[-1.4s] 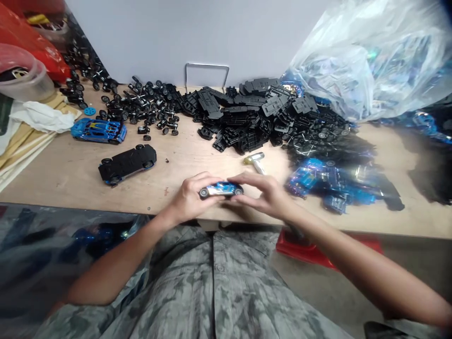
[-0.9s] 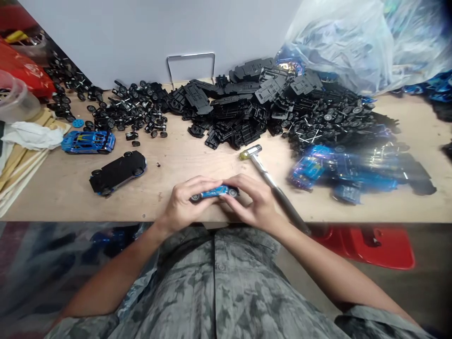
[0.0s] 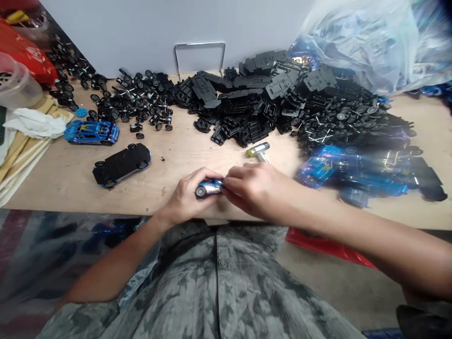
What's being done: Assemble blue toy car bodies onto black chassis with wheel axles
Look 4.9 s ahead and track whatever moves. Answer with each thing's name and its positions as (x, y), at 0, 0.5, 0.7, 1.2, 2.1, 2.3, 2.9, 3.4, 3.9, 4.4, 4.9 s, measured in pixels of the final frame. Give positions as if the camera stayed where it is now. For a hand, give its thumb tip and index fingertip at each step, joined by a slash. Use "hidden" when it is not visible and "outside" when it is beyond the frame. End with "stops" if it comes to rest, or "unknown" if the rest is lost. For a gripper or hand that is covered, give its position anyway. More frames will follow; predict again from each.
blue toy car with black chassis: (213, 188) (212, 189) (212, 188) (216, 190) (222, 189) (223, 188) (223, 190) (229, 190) (230, 193) (217, 186) (220, 189)
small mallet with yellow tip: (262, 156) (262, 156) (262, 156) (262, 156) (262, 156) (262, 156) (262, 156) (262, 156) (262, 156) (283, 180) (286, 218)
left hand: (219, 193)/(221, 179) (222, 195)/(222, 181) (219, 193)/(221, 181) (221, 196)/(224, 182) (221, 197)/(224, 190) (221, 196)/(224, 191) (226, 197)/(231, 180) (225, 194)/(232, 188) (225, 200)/(234, 184) (220, 193)/(221, 177) (224, 197)/(221, 181)
right hand: (227, 189)/(232, 194) (224, 188)/(231, 193) (224, 188)/(234, 195) (222, 199)/(218, 188) (231, 195)/(227, 181) (232, 193)/(227, 184) (235, 196)/(229, 180) (237, 196)/(230, 185) (249, 193)/(240, 182) (291, 195)/(288, 195) (286, 244)/(281, 225)

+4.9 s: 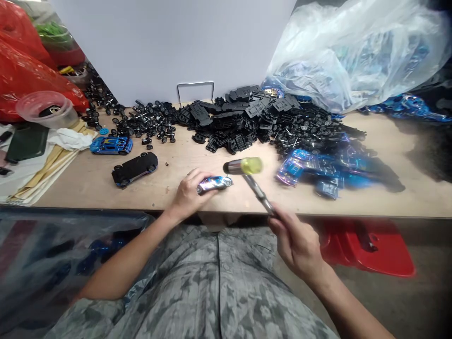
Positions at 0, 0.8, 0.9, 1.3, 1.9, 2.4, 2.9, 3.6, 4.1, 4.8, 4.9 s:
blue toy car with black chassis: (214, 184) (216, 183) (216, 184) (218, 182) (216, 183) (213, 183) (209, 184) (204, 185) (214, 184) (222, 183) (222, 183)
small mallet with yellow tip: (265, 201) (248, 162) stops
left hand: (217, 190)/(215, 178) (218, 189)/(223, 179) (218, 189)/(223, 178) (218, 188)/(224, 183) (218, 189)/(220, 183) (219, 191)/(216, 181) (217, 189)/(215, 177) (210, 188)/(213, 177) (218, 191)/(217, 181) (218, 189)/(223, 185) (218, 188)/(223, 184)
right hand: (266, 220)/(258, 201) (234, 192)/(231, 172) (225, 188)/(219, 173) (226, 186)/(217, 175) (226, 184)/(218, 182) (226, 182)/(219, 182) (218, 184)/(227, 187) (212, 184)/(219, 188) (227, 188)/(219, 180) stops

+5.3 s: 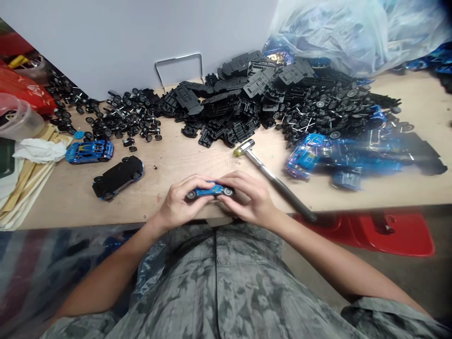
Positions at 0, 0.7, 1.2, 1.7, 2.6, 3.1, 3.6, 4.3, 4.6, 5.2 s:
blue toy car with black chassis: (210, 191) (209, 191) (210, 192) (206, 190) (200, 191) (195, 193) (208, 191) (210, 195) (211, 195) (206, 193)
left hand: (212, 198)/(212, 190) (212, 198)/(213, 187) (212, 197)/(212, 190) (210, 196)/(211, 184) (210, 198)/(208, 187) (204, 195)/(203, 188) (210, 198)/(204, 187) (214, 202)/(211, 192) (215, 200)/(212, 195) (214, 201)/(213, 187)
right hand: (221, 197)/(214, 183) (220, 198)/(214, 181) (220, 195)/(213, 184) (220, 192)/(218, 192) (212, 191)/(221, 194) (203, 193)/(212, 199) (217, 200)/(211, 184) (222, 201)/(213, 187) (221, 198)/(213, 188) (227, 202)/(215, 192)

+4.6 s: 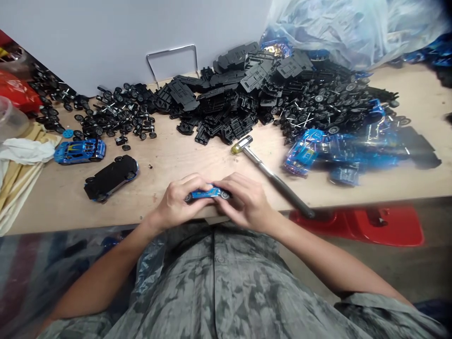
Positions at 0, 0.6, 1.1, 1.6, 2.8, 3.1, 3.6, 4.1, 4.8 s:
small mallet with yellow tip: (270, 175) (270, 175) (270, 175) (286, 208) (273, 179) stops
left hand: (213, 199)/(209, 194) (212, 200)/(210, 186) (212, 203)/(211, 189) (210, 199)/(205, 182) (214, 199)/(215, 189) (213, 197)/(214, 188) (213, 198)/(214, 191) (211, 198)/(211, 187) (210, 198)/(208, 186)
right hand: (219, 197)/(210, 187) (225, 201)/(213, 192) (254, 191)/(249, 171) (288, 218)/(278, 206) (221, 195)/(212, 184) (222, 194)/(212, 184) (222, 194)/(212, 183) (221, 197)/(211, 192) (212, 196)/(222, 200)

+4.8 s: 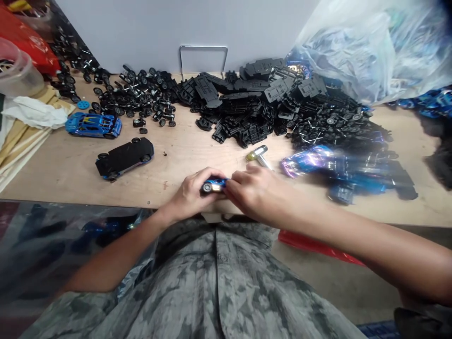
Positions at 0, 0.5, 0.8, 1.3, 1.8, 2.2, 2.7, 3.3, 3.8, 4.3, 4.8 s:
blue toy car with black chassis: (215, 186) (211, 186) (211, 186) (225, 184) stops
left hand: (223, 193)/(224, 181) (220, 192)/(223, 180) (219, 191)/(222, 182) (223, 192)/(230, 184) (227, 186)/(225, 183) (231, 185)/(226, 179) (221, 193)/(226, 189) (224, 189)/(233, 180) (225, 189)/(230, 182) (223, 192)/(226, 187) (223, 192)/(225, 186)
right hand: (227, 191)/(236, 196) (220, 191)/(228, 191) (218, 187)/(226, 186) (237, 194)/(229, 182) (237, 196)/(231, 190) (232, 183)/(231, 181) (235, 180)/(231, 182) (235, 192)/(227, 179) stops

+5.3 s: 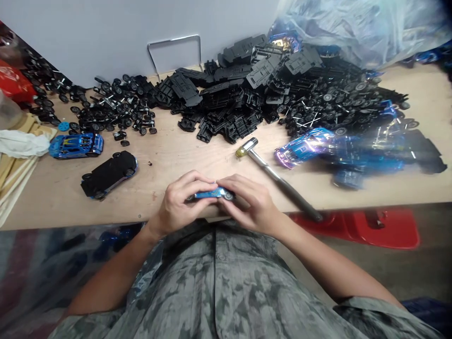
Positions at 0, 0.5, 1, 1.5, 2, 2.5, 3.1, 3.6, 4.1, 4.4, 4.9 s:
blue toy car with black chassis: (210, 194) (209, 187) (212, 195) (211, 192) (208, 189) (203, 199) (217, 183) (196, 198) (217, 211) (218, 214) (220, 210)
left hand: (215, 197)/(220, 189) (213, 193)/(217, 184) (216, 202)/(214, 188) (211, 200)/(205, 169) (219, 205)/(211, 161) (200, 206)/(198, 183) (190, 212)/(190, 205) (213, 204)/(205, 181) (217, 217)/(225, 195) (219, 217)/(230, 201) (219, 219)/(228, 196)
right hand: (224, 201)/(214, 187) (218, 193)/(212, 181) (238, 205)/(235, 184) (228, 210)/(236, 192) (215, 227)/(217, 212) (206, 200)/(203, 182) (218, 171)/(226, 169) (219, 213)/(225, 192) (230, 228)/(221, 214) (232, 225)/(223, 216) (227, 222)/(226, 212)

